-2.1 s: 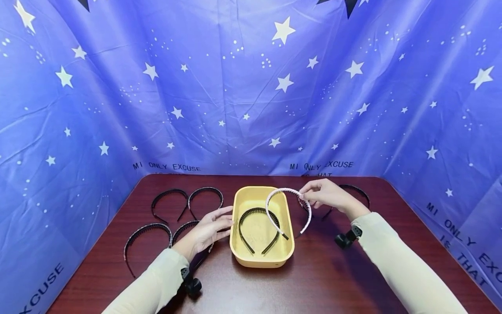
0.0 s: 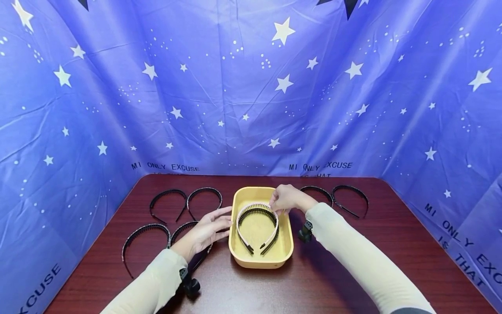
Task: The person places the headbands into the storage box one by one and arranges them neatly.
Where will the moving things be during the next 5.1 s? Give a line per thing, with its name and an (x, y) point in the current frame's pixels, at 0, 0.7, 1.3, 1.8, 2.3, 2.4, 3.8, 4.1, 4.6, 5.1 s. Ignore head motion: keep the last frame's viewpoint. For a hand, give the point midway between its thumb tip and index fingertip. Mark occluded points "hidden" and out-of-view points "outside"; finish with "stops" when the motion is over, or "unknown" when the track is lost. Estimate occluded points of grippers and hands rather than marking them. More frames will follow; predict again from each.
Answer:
right hand: (275, 210) (277, 212) (275, 211) (274, 209) (279, 203) (280, 200) (312, 187) (319, 187) (327, 187) (330, 190)

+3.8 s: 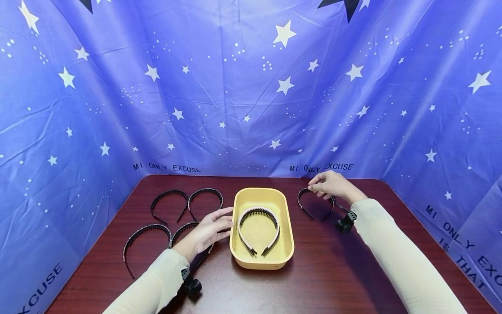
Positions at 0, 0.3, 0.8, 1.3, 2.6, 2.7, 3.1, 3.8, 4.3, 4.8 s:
right hand: (313, 188) (319, 188) (327, 189) (331, 191) (332, 198) (332, 198) (333, 197) (333, 194) stops

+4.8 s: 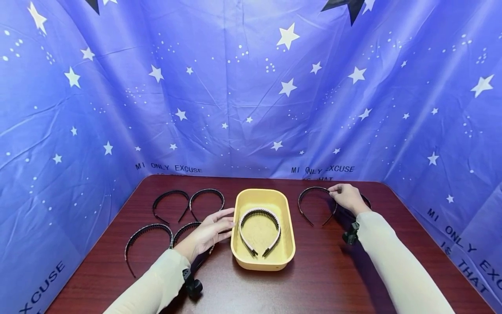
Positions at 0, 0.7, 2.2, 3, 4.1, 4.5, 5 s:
black toothed headband: (318, 205) (317, 203) (303, 203) (280, 214) (262, 223) stops
right hand: (334, 193) (335, 190) (318, 189) (296, 198) (281, 207) stops

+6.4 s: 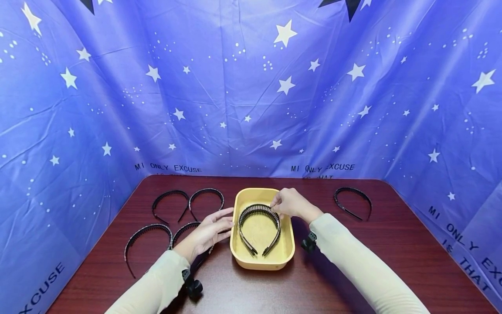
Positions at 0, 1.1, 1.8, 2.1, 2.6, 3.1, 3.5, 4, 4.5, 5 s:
right hand: (276, 210) (279, 206) (292, 198) (304, 194) (325, 191) (343, 187) (355, 185) (368, 190) (373, 195) (377, 199)

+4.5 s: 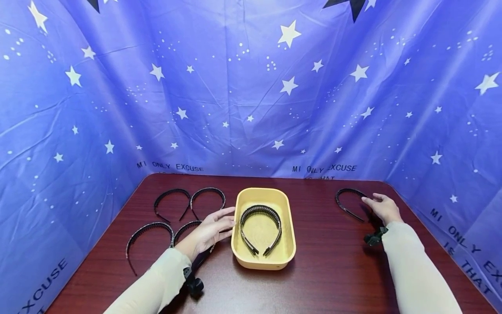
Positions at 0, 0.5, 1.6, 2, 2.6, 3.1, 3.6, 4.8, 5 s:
black toothed headband: (354, 205) (354, 205) (355, 206) (355, 206) (354, 207) (353, 208) (351, 209) (335, 199) (331, 197)
right hand: (375, 196) (379, 200) (378, 203) (377, 204) (376, 204) (375, 201) (370, 199) (354, 193) (349, 192)

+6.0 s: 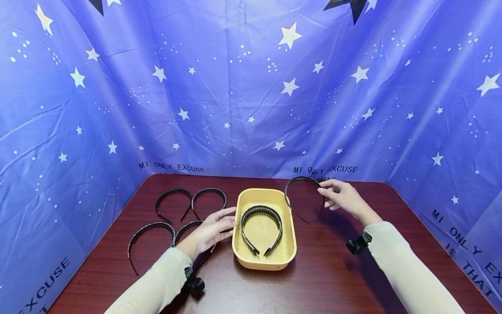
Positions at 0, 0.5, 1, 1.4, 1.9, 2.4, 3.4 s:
black toothed headband: (305, 198) (290, 203) (282, 207) (274, 213) (268, 220) (263, 224) (261, 226)
right hand: (323, 188) (309, 192) (301, 197) (295, 202) (287, 207) (282, 210) (281, 213)

